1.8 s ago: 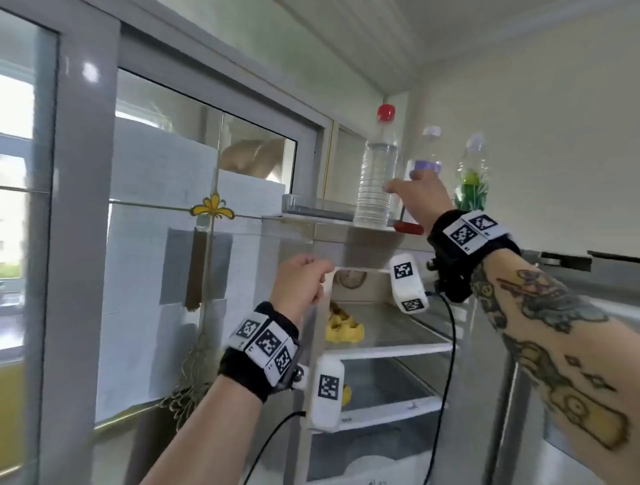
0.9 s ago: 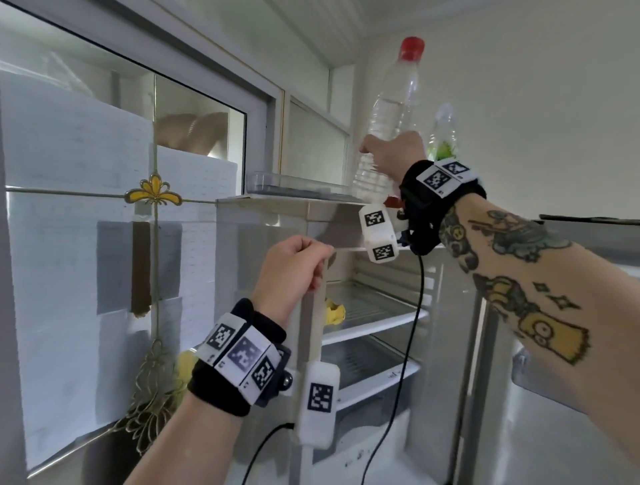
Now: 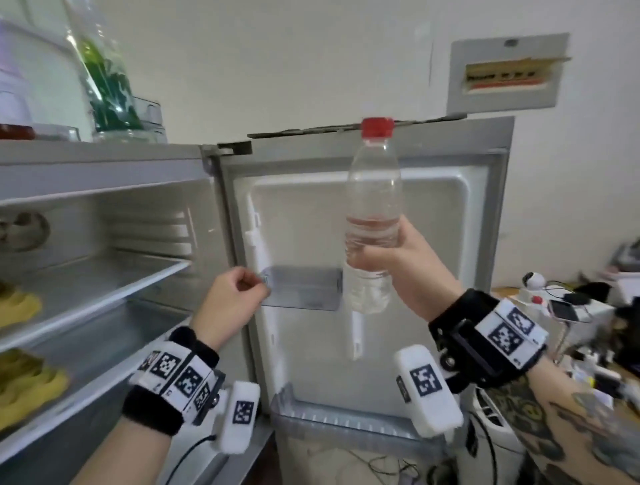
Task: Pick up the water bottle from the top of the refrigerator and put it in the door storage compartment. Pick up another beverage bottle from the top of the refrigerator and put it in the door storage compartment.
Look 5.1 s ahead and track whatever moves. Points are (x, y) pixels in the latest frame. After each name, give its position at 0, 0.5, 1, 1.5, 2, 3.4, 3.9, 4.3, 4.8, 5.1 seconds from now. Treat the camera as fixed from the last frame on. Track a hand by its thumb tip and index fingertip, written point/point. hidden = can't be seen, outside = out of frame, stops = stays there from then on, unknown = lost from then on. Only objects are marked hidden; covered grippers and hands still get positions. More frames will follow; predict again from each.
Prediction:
clear water bottle with red cap: (372, 220) (404, 301) (407, 344) (409, 379) (414, 394) stops
purple-label bottle with white cap: (8, 80) (8, 80) (8, 80) (8, 80) (8, 80) (8, 80) (8, 80) (8, 80) outside outside
left hand: (273, 286)/(269, 288) (321, 294)/(317, 280) (327, 299)/(323, 295) (325, 303)/(319, 298) (325, 307)/(318, 299) (322, 302)/(313, 273) (220, 263)/(220, 258) (93, 290)/(96, 286) outside outside
right hand: (356, 263)/(357, 227) (386, 329)/(397, 300) (387, 365)/(407, 341) (391, 390)/(414, 379) (398, 406)/(424, 391) (407, 344)/(434, 323) (294, 208)/(308, 188) (56, 92)/(100, 78) outside/(9, 62) outside/(14, 62)

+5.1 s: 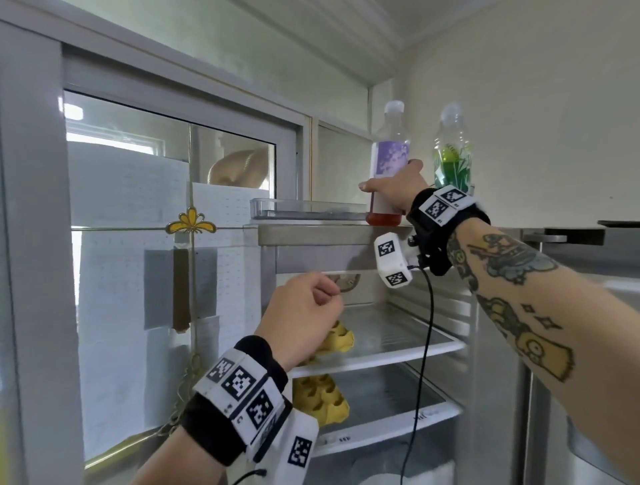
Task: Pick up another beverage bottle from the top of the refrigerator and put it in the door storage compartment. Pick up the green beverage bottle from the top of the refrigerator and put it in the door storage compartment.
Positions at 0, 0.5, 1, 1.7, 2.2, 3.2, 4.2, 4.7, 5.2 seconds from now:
purple-label bottle with white cap: (389, 165) (396, 162) (450, 143) outside outside outside outside outside outside
left hand: (339, 294)/(344, 291) (330, 293)/(335, 290) (384, 308)/(387, 304) (625, 437)/(620, 429) outside outside outside outside outside
right hand: (364, 183)/(404, 170) (373, 178)/(410, 161) (411, 165)/(453, 148) outside outside outside outside outside outside

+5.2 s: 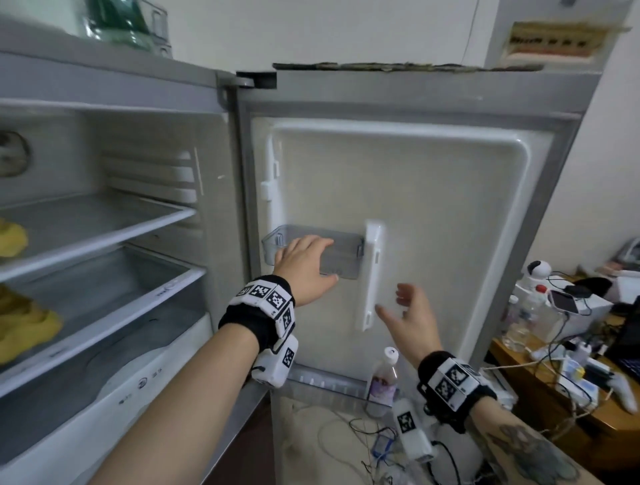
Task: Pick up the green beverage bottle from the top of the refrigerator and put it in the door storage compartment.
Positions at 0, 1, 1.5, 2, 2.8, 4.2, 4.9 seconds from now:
green-label beverage bottle: (118, 18) (118, 18) outside outside (345, 115) (347, 341) (347, 350)
left hand: (336, 272)/(330, 238) (86, 153)/(89, 150) (3, 63)/(13, 66) (3, 72)/(14, 80) (252, 208)/(255, 209) (313, 241)/(305, 256) (314, 241)/(308, 255)
right hand: (377, 306)/(397, 287) outside outside outside (325, 143)/(346, 97) (337, 359)/(356, 331) (335, 364)/(357, 344)

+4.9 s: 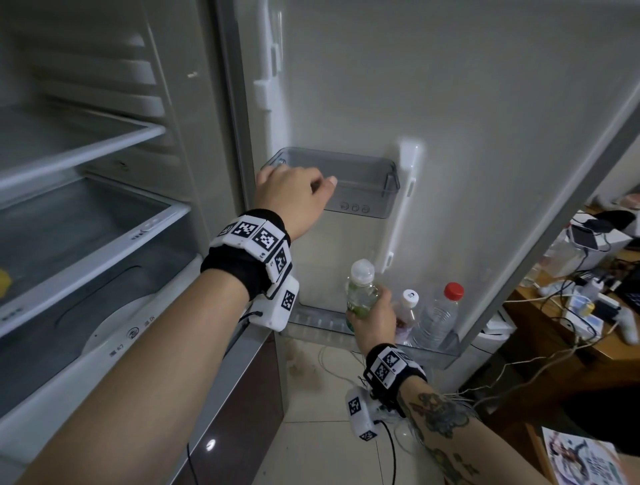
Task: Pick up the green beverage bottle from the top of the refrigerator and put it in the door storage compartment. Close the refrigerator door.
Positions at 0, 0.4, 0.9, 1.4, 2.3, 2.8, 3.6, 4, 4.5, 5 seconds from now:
green-label beverage bottle: (361, 297) (350, 292) (354, 297) (362, 299) (346, 318) (346, 318) (346, 318) (346, 318) hidden hidden
refrigerator door: (425, 165) (425, 165) (425, 165) (425, 165) (425, 165) (421, 163) (427, 184) (438, 232) (371, 385) outside
left hand: (331, 171)/(321, 190) (332, 171)/(321, 189) (330, 172)/(320, 192) (330, 172)/(317, 191) (404, 179)/(390, 160) (471, 176)/(458, 148) (393, 235)/(374, 194) (365, 310)/(341, 256) outside unknown
right hand: (349, 313)/(372, 291) (351, 316)/(370, 277) (358, 321)/(371, 280) (365, 319)/(380, 282) (499, 256)/(533, 246) (600, 213)/(570, 219) (603, 245)/(569, 255) outside/(573, 311) outside/(495, 474) outside

